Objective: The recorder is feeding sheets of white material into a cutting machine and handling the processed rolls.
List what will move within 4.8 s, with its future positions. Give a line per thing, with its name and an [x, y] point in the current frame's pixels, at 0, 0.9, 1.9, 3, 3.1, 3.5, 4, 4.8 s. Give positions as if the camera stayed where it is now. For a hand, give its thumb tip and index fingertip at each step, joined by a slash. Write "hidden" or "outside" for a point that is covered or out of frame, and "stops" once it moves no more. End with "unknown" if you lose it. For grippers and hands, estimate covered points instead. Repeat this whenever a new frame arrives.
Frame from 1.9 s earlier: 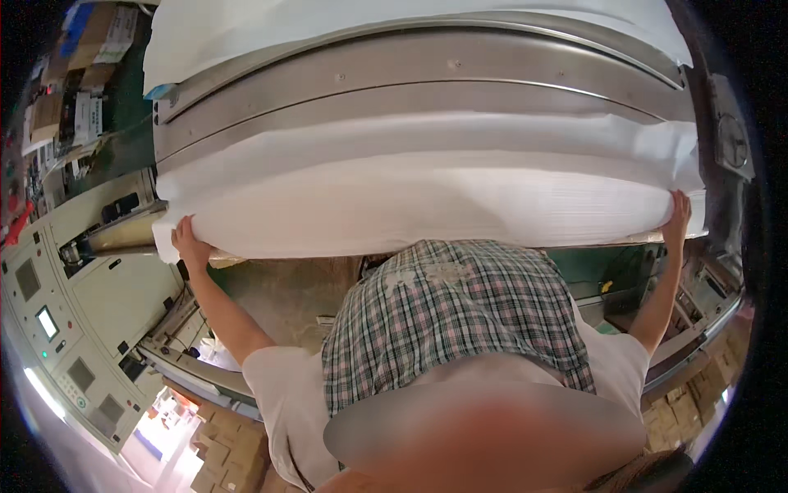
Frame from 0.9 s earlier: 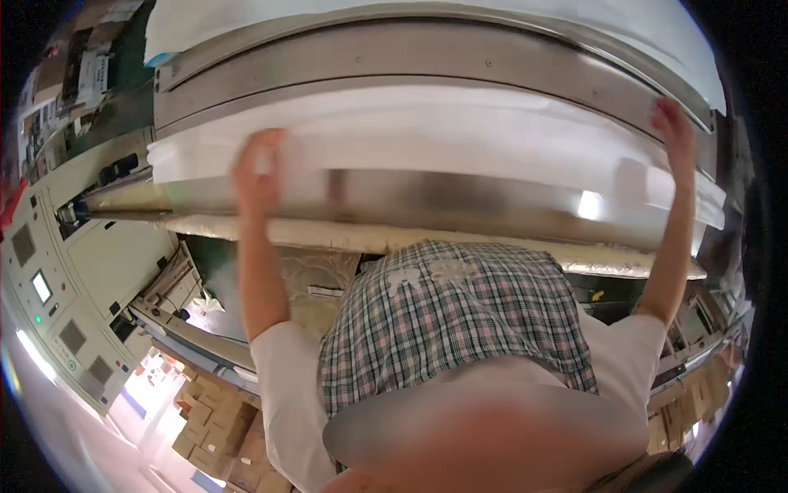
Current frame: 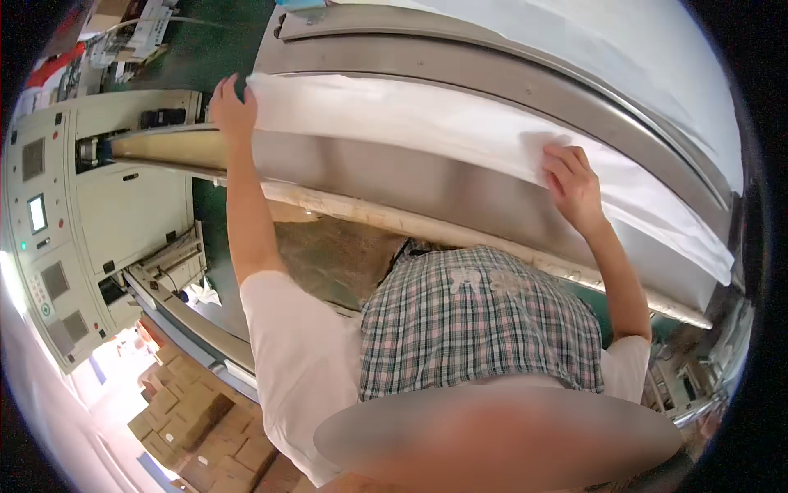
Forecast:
long stack of folded white tissue: [462, 127] [528, 129] [575, 163] [602, 168] [515, 157] [562, 155] [374, 162] [232, 145]
left hand: [258, 81]/[247, 70] [406, 56]/[388, 59] [299, 103]/[297, 105] [283, 109]/[281, 113] [283, 109]/[281, 114] [283, 111]/[279, 112] [281, 140]/[264, 124] [376, 154]/[373, 140]
right hand: [549, 173]/[548, 165] [570, 169]/[569, 152] [678, 218]/[684, 207] [728, 224]/[723, 220] [728, 221]/[728, 219] [692, 194]/[698, 195] [653, 218]/[653, 190] [465, 130]/[461, 120]

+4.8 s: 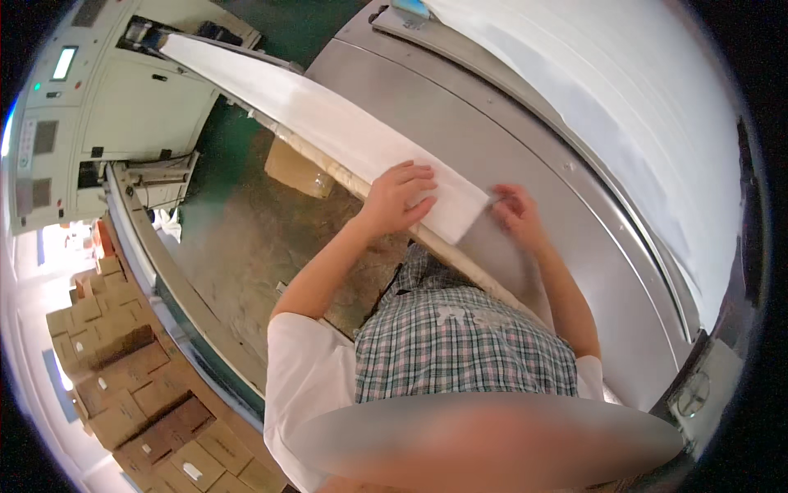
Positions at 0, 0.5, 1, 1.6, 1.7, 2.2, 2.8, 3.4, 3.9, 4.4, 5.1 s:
long stack of folded white tissue: [308, 111] [170, 26] [170, 26] [170, 26] [170, 26] [170, 26] hidden hidden hidden hidden hidden
long stack of folded white tissue: hidden hidden hidden [605, 183] [610, 177] [599, 171] [626, 231] [653, 232] [604, 274] [537, 317] [565, 284]
left hand: [427, 190]/[431, 176] [450, 16]/[446, 14] [461, 10]/[467, 12] [560, 111]/[562, 78] [560, 133]/[579, 93] [491, 101]/[508, 58] [387, 60]/[407, 26] [374, 14]/outside [321, 51]/[332, 21] [294, 142]/[305, 117] [398, 88]/[411, 82]
right hand: [505, 203]/[505, 193] [606, 266]/[608, 267] [606, 304]/[605, 307] [603, 289]/[604, 294] [606, 275]/[606, 279] [575, 124]/[587, 120] [674, 348]/[690, 312] [697, 365]/[713, 354] [672, 409]/[685, 402] [629, 428]/[642, 413] [672, 390]/[676, 382]

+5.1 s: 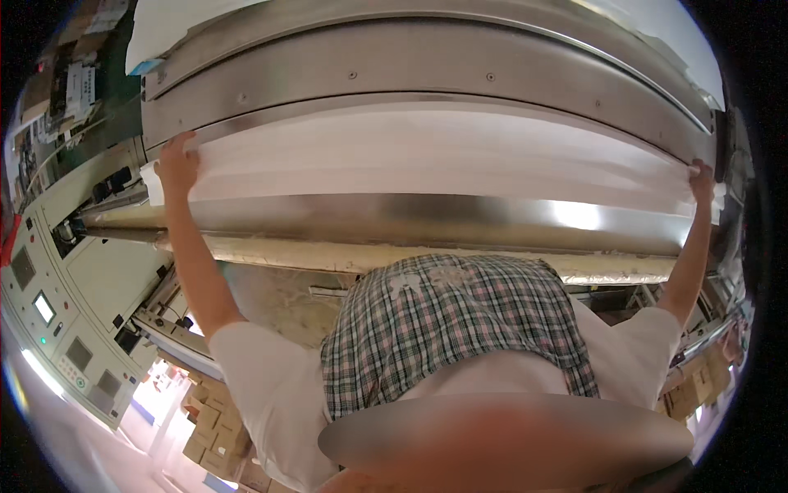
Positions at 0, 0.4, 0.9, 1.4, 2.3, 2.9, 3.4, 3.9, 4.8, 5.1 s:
long stack of folded white tissue: [437, 150] [367, 129] [397, 85] [424, 85] [541, 114] [610, 115] [452, 162] [256, 185] [66, 150] [66, 150]
left hand: [187, 152]/[192, 136] [329, 160]/[334, 148] [182, 124]/[172, 124] [217, 113]/[213, 122] [246, 108]/[241, 112] [284, 149]/[258, 142] [316, 160]/[291, 152] [377, 164]/[367, 147] outside outside
right hand: [695, 169]/[694, 157] [571, 136]/[569, 121] [457, 142]/[441, 120] [424, 153]/[403, 128] [651, 132]/[648, 119] [693, 110]/[691, 103] [633, 140]/[623, 114] [488, 127]/[477, 107] [508, 31]/[511, 30] [510, 33]/[512, 33]

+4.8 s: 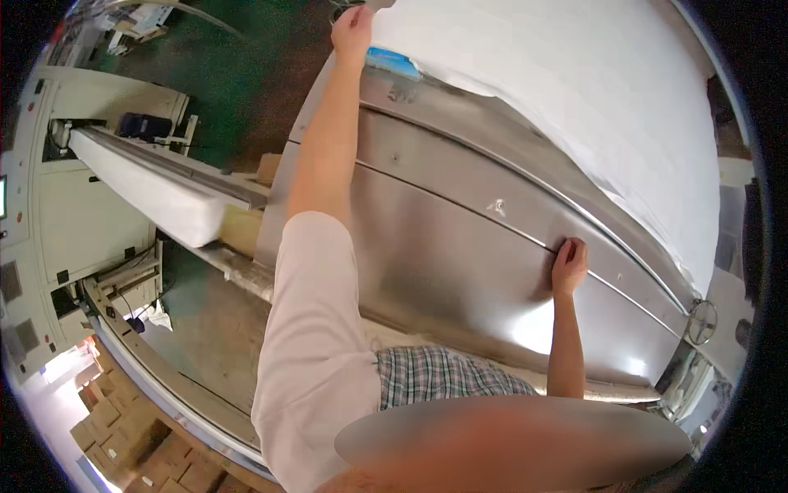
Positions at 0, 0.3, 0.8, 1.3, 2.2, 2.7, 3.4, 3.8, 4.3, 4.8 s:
long stack of folded white tissue: hidden hidden [551, 125] [574, 138] [602, 178] [617, 197] [678, 249] [575, 330] [549, 353] [544, 307]
left hand: [366, 13]/[365, 9] [372, 8]/[379, 10] [401, 30]/[394, 30] [483, 122]/[500, 70] [385, 80]/[400, 47] [354, 83]/[371, 50] [330, 42]/outside [295, 219]/[285, 187] [266, 267]/[278, 235] [327, 199]/[338, 184]
right hand: [569, 241]/[571, 240] [569, 244]/[570, 243] [568, 241]/[570, 241] [553, 153]/[554, 142] [654, 249]/[667, 208] [684, 276]/[693, 252] [710, 316]/[721, 310] [667, 359]/[678, 349] [651, 377]/[657, 364] [665, 336]/[661, 330]

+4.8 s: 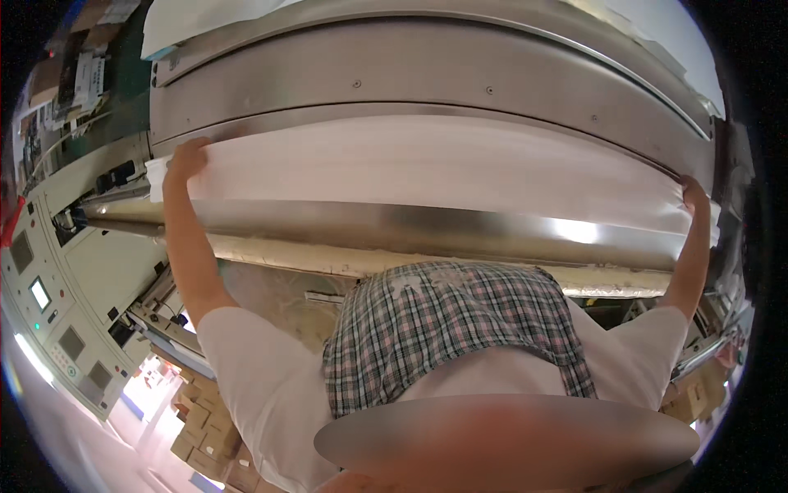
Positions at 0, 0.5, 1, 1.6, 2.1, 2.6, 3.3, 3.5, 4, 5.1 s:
long stack of folded white tissue: [437, 160] [386, 112] [405, 95] [441, 107] [498, 127] [574, 118] [543, 101] [471, 109] [327, 189] [71, 250]
left hand: [196, 157]/[204, 142] [296, 157]/[297, 142] [353, 134]/[344, 111] [297, 59]/[287, 52] [262, 118]/[261, 122] [271, 102]/[255, 90] [362, 85]/[336, 76] [325, 86]/[297, 77] [350, 147]/[328, 130] outside
right hand: [686, 187]/[679, 179] [544, 84]/[545, 68] [399, 125]/[388, 116] [443, 123]/[427, 108] [566, 129]/[560, 104] [677, 139]/[685, 123] [672, 115]/[674, 106] [663, 108]/[661, 99] [555, 118]/[546, 113] [616, 131]/[615, 128]

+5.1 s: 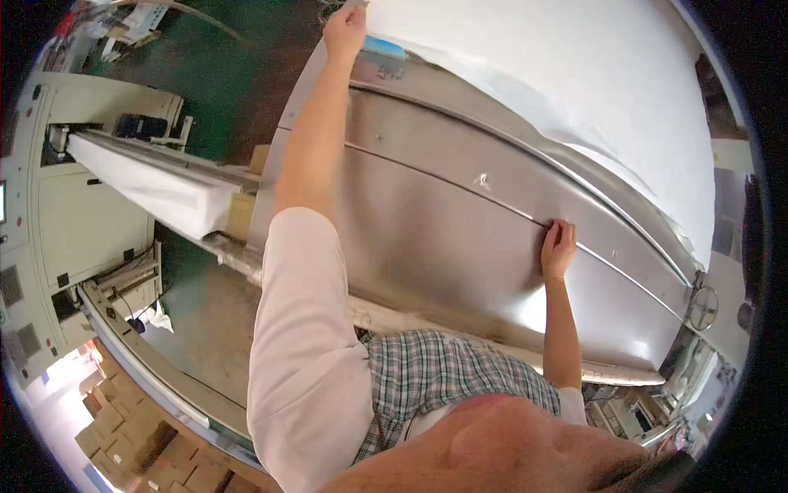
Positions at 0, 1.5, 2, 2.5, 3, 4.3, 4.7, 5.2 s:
long stack of folded white tissue: hidden [552, 124] [553, 130] [596, 146] [593, 145] [646, 189] [553, 279] [520, 292]
left hand: [362, 7]/[358, 6] [477, 111]/[488, 66] [374, 80]/[386, 33] [301, 73]/[314, 37] [286, 70]/[304, 35] [280, 33]/[277, 5] [259, 182]/[257, 151] [239, 213]/[247, 188]
right hand: [556, 223]/[556, 220] [524, 119]/[525, 104] [605, 158]/[617, 141] [670, 239]/[677, 203] [675, 239]/[677, 214] [702, 278]/[713, 269] [656, 334]/[664, 322] [642, 338]/[647, 321]

